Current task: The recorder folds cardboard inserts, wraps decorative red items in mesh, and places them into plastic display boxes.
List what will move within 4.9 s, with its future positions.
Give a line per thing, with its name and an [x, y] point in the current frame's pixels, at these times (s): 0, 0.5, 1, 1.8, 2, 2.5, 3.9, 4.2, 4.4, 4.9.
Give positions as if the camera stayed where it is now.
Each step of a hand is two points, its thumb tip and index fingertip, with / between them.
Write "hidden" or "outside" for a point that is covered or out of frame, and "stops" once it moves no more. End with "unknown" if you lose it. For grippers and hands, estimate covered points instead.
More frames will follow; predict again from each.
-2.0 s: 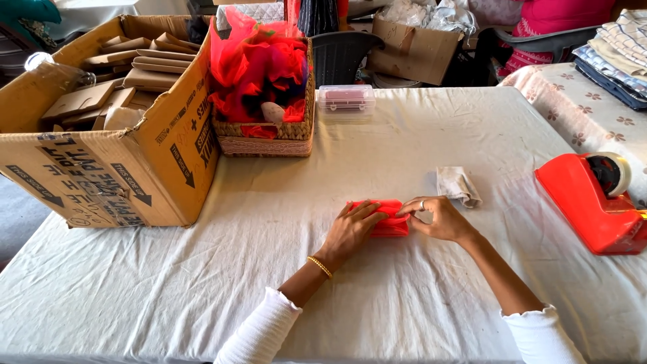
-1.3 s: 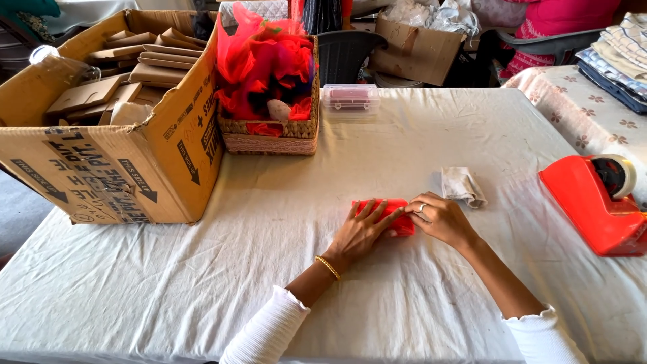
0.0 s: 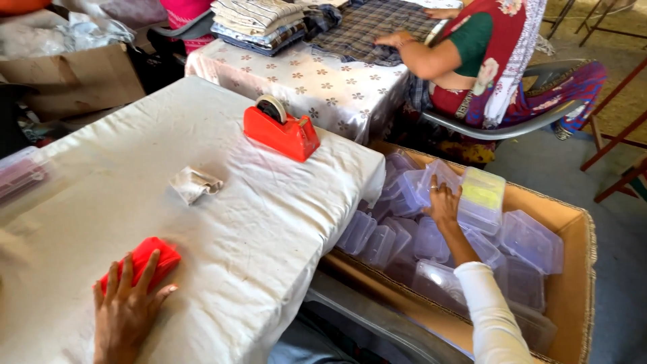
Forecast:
red mesh-wrapped card: [142, 266] [135, 275] [137, 280] [136, 277] [136, 275] [141, 273] stops
clear hinged plastic box: [440, 183] [367, 161] [163, 197] [27, 292] [26, 290] [78, 296] [88, 247] [85, 243] [83, 237] [70, 232]
right hand: [422, 210]/[436, 174] [391, 152]/[402, 125] [188, 186]/[206, 179] [74, 265]/[7, 272] [66, 282]/[18, 265] [71, 287]/[59, 248] [109, 218]/[115, 205] [96, 205]/[103, 196] [100, 206]/[108, 193] [74, 207]/[33, 196]

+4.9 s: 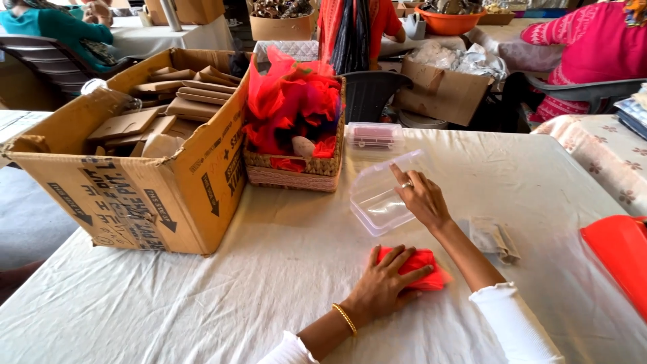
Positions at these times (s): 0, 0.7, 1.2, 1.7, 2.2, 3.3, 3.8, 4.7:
red mesh-wrapped card: [410, 268] [406, 266] [400, 268] [402, 268] [404, 266] [403, 225] [393, 236] [396, 237]
clear hinged plastic box: [387, 198] [390, 215] [395, 213] [395, 213] [395, 213] [400, 233] stops
left hand: [420, 294]/[431, 267] [419, 294]/[429, 266] [416, 290]/[424, 263] [415, 285]/[422, 260] [419, 284]/[418, 247] [372, 255]/[360, 246] [371, 257]/[361, 242] [375, 259]/[361, 226]
right hand: [401, 185]/[394, 164] [393, 231]/[409, 196] [403, 252]/[399, 215] [435, 272]/[403, 249] [427, 279]/[420, 254] [423, 213]/[424, 210] [409, 228]/[427, 211] [439, 217]/[440, 205]

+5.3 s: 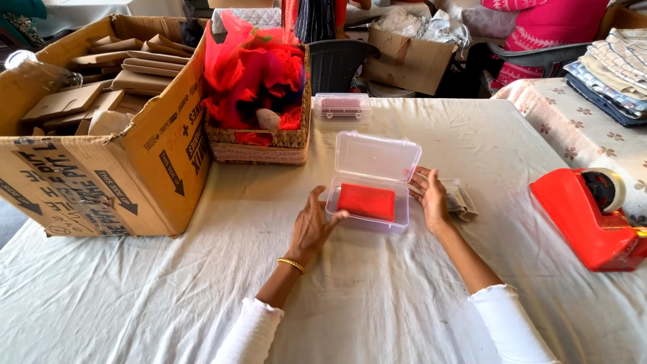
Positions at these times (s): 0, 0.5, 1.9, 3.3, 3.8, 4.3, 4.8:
red mesh-wrapped card: [366, 201] [366, 201] [366, 201] [360, 210] [356, 209] [418, 203] [411, 221]
clear hinged plastic box: [370, 195] [371, 204] [368, 203] [369, 207] [365, 204] [331, 193] [325, 191]
left hand: [348, 213]/[322, 188] [329, 197]/[322, 191] [348, 223]/[339, 190] [339, 190]/[331, 170] [330, 181]/[326, 179] [290, 174]/[296, 182] [286, 176]/[290, 185]
right hand: [433, 169]/[414, 169] [399, 190]/[401, 179] [397, 202]/[390, 188] [369, 206]/[389, 207] [359, 206]/[362, 195] [427, 190]/[422, 179] [410, 210]/[419, 195]

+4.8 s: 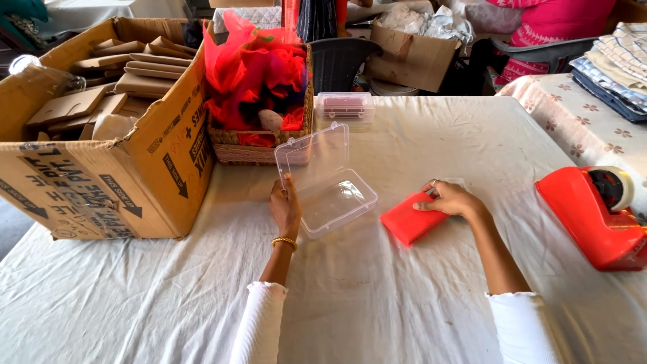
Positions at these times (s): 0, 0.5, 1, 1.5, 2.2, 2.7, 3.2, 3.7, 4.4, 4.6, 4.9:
clear hinged plastic box: [328, 188] [333, 183] [345, 177] [353, 179] [351, 187] stops
small off-white wiping rag: [456, 185] [419, 161] [312, 218] [321, 209] [332, 222] [326, 206] [333, 223] [322, 239] [349, 212] [333, 225] [342, 212]
left hand: [288, 174]/[292, 183] [288, 180]/[299, 180] [301, 182]/[312, 183] [319, 183]/[324, 183] [316, 182]/[321, 178] [320, 182]/[322, 178] [312, 179]/[320, 180] [308, 178]/[317, 178] [314, 180]/[318, 180] stops
right hand: [414, 206]/[422, 191] [432, 167]/[427, 155] [339, 225]/[331, 220] [341, 206]/[341, 191] [355, 216]/[360, 212] [361, 204]/[347, 187] [344, 224]/[347, 221] [339, 235]/[341, 234] [364, 213]/[371, 208] [351, 225]/[347, 227] [367, 221]/[353, 217]

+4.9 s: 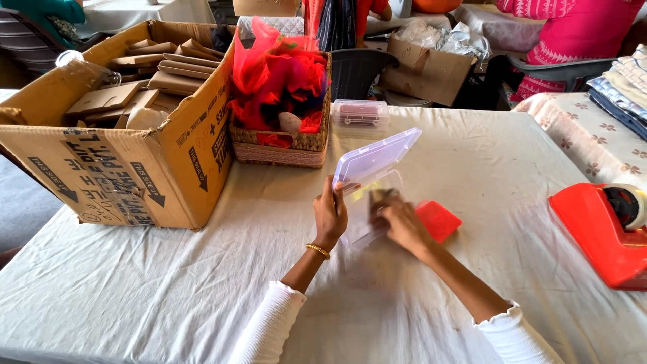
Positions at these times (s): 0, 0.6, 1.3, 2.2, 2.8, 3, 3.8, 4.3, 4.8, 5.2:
clear hinged plastic box: [373, 188] [371, 187] [371, 187] [373, 189] [373, 189] [379, 187] [382, 190] [379, 187] [375, 187] [342, 182]
small off-white wiping rag: [381, 203] [374, 194] [385, 192] [382, 217] [382, 195] [366, 203] [358, 211] [360, 226] [381, 222] [392, 225]
left hand: [339, 181]/[343, 181] [335, 180]/[344, 181] [337, 181]/[344, 181] [338, 181]/[342, 179] [340, 182]/[343, 181] [347, 184]/[348, 181] [348, 186]/[351, 180] [343, 183]/[347, 178] [340, 182]/[344, 181] [301, 175]/[314, 175]
right hand: [386, 225]/[372, 220] [383, 216]/[371, 204] [388, 211]/[378, 187] [388, 218]/[396, 214] [381, 214]/[383, 195] [359, 223]/[363, 200] [365, 227]/[360, 225] [359, 236]/[355, 230] [386, 224]/[387, 219] [391, 226]/[399, 219]

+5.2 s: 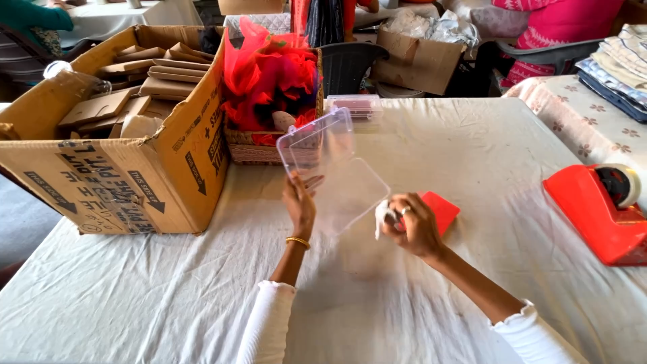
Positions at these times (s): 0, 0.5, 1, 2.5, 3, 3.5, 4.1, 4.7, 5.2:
clear hinged plastic box: [335, 176] [335, 185] [368, 200] [390, 206] [393, 206] [389, 204] [390, 205] [393, 205] [397, 207]
small off-white wiping rag: [386, 216] [399, 223] [429, 194] [401, 159] [405, 158] [356, 187] [401, 171] [353, 180] [358, 184]
left hand: [293, 171]/[306, 171] [292, 176]/[307, 179] [326, 180]/[341, 184] [363, 198]/[363, 185] [363, 199]/[363, 186] [367, 208]/[358, 186] [359, 211]/[362, 181] [361, 212]/[356, 183] [367, 211]/[358, 179]
right hand: [385, 217]/[393, 210] [401, 229]/[399, 217] [438, 199]/[439, 188] [400, 164]/[407, 153] [408, 163]/[413, 153] [360, 184]/[360, 172] [405, 165]/[412, 158] [362, 189]/[355, 177] [362, 189]/[360, 178]

